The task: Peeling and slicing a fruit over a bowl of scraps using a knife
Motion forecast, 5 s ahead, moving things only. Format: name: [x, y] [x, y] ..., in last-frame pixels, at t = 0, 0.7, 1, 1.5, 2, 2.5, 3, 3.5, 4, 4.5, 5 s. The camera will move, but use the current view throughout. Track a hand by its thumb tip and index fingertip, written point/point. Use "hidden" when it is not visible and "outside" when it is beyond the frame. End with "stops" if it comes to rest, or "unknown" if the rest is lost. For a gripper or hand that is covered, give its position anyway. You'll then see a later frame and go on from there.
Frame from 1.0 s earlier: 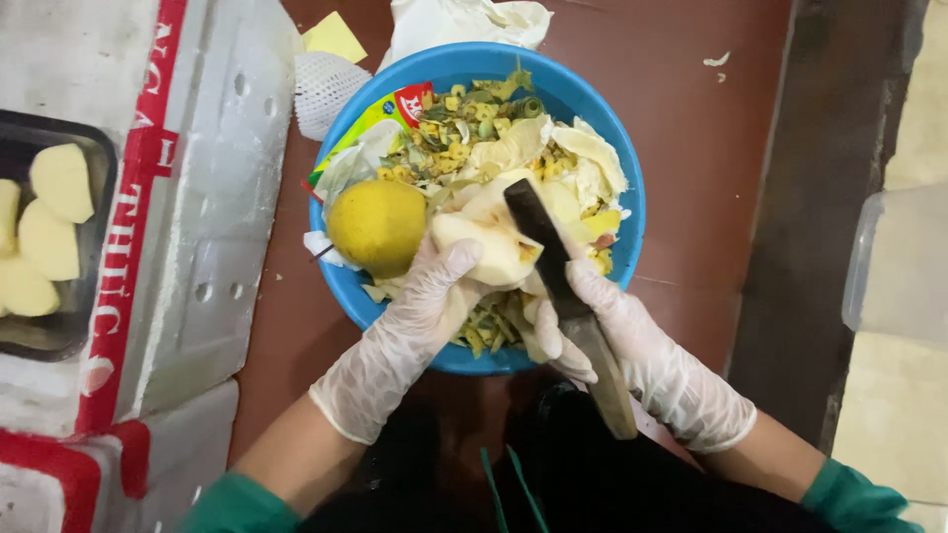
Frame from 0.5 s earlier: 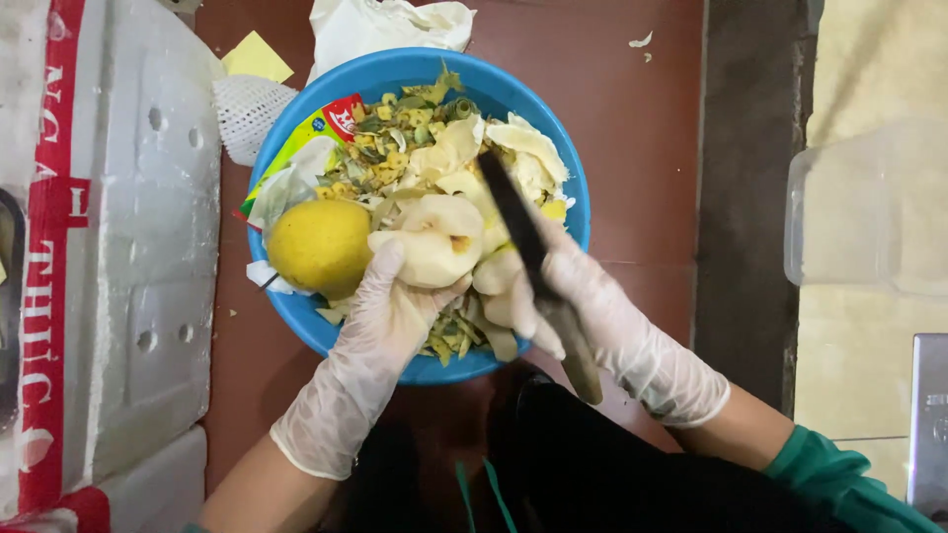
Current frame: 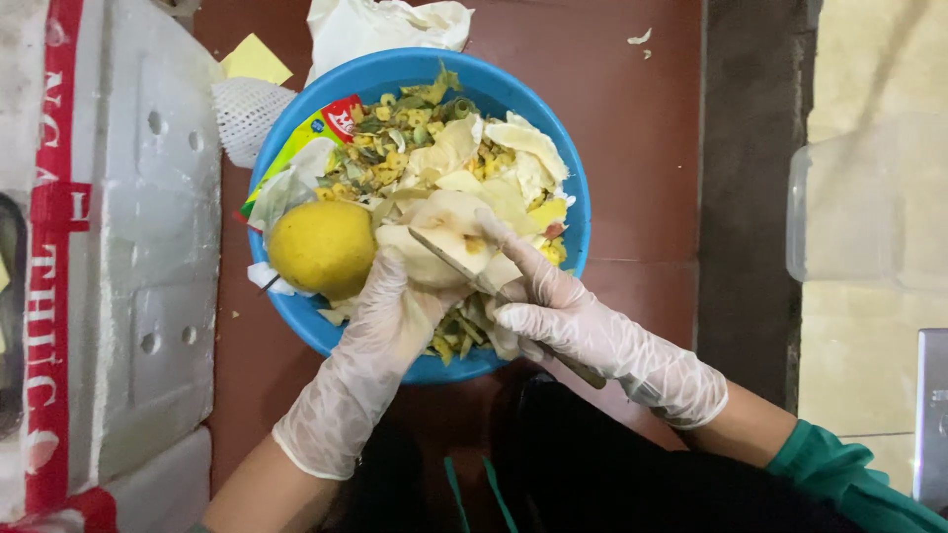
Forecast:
peeled white pear: [440, 241] [438, 244] [439, 250] [443, 247] [442, 249] [429, 269] [434, 260] [447, 253] [442, 238] [445, 246] [449, 248]
dark-bladed knife: [507, 306] [508, 297] [508, 299] [513, 297] [520, 307] [539, 264] [538, 279] [526, 289] [501, 316] [503, 303] [507, 301]
left hand: [394, 238]/[424, 204] [411, 260]/[420, 211] [439, 270]/[406, 222] [458, 259]/[423, 199] [460, 291]/[431, 197] [416, 312]/[415, 221] [409, 301]/[415, 212] [415, 298]/[420, 207] [439, 304]/[413, 199] [449, 305]/[419, 205] [464, 305]/[425, 199]
right hand: [497, 321]/[486, 226] [481, 316]/[476, 236] [486, 317]/[477, 239] [496, 325]/[481, 250] [503, 328]/[483, 258] [535, 257]/[516, 177] [540, 275]/[517, 220] [527, 290]/[499, 214] [486, 332]/[463, 240] [488, 317]/[470, 251] [497, 309]/[476, 257]

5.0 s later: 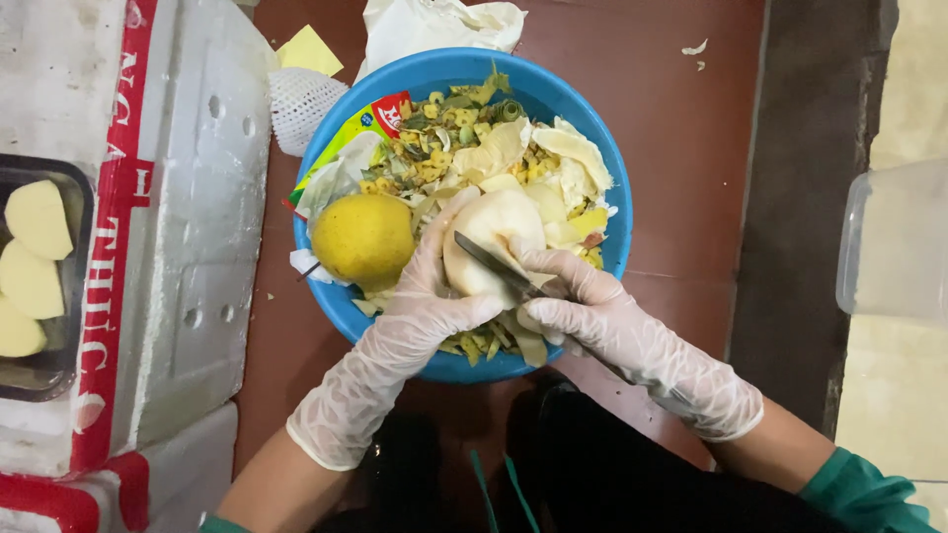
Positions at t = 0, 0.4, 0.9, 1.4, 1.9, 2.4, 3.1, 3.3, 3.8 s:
peeled white pear: [493, 246] [462, 232] [489, 249] [500, 273] [476, 253] [478, 256] [483, 253] [487, 254] [464, 256]
dark-bladed knife: [545, 303] [584, 269] [543, 286] [598, 262] [526, 325] [531, 322] [522, 308] [527, 308] [574, 287]
left hand: [504, 304]/[473, 196] [455, 277]/[439, 200] [463, 237]/[458, 198] [451, 230]/[498, 223] [426, 272]/[474, 200] [490, 292]/[461, 204] [512, 267]/[466, 190] [510, 277]/[474, 193] [417, 235]/[461, 212]
right hand: [534, 311]/[515, 257] [593, 263]/[574, 215] [507, 269]/[507, 249] [569, 238]/[585, 154] [522, 332]/[498, 242] [513, 333]/[499, 256] [510, 312]/[501, 244] [516, 311]/[501, 244] [588, 242]/[572, 325]

